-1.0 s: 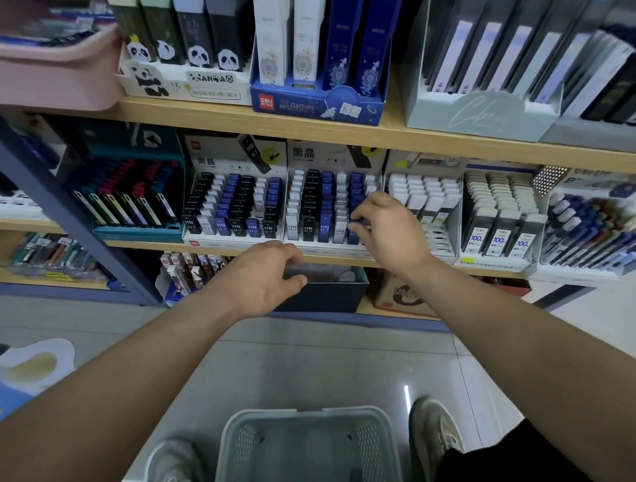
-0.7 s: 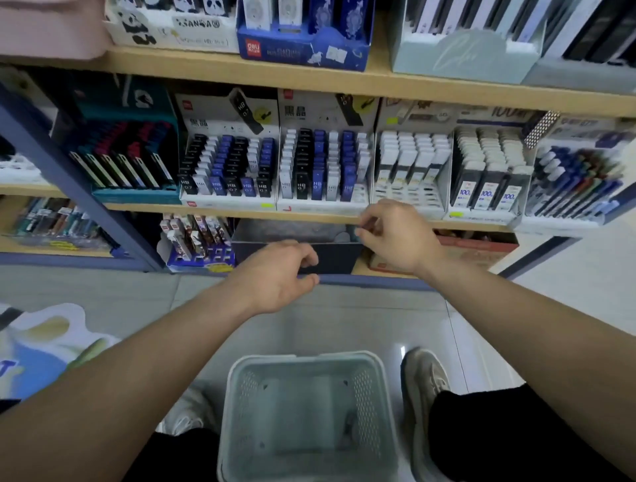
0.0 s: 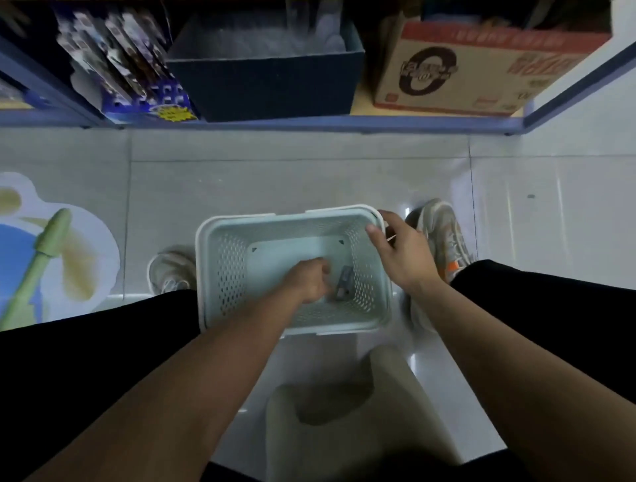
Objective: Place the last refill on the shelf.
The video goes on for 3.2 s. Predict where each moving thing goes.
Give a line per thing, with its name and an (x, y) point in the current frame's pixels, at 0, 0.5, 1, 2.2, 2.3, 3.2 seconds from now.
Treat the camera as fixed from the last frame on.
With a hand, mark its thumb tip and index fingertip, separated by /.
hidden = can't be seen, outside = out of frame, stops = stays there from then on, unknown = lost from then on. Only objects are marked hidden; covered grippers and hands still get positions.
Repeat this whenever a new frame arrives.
small pencil lead refill case: (344, 282) (333, 272) (305, 235) outside outside outside
left hand: (335, 291)/(327, 274) (326, 282)/(325, 270) (309, 236)/(310, 225) outside outside outside
right hand: (369, 223)/(372, 213) (368, 220)/(370, 219) (356, 210)/(356, 191) outside outside outside

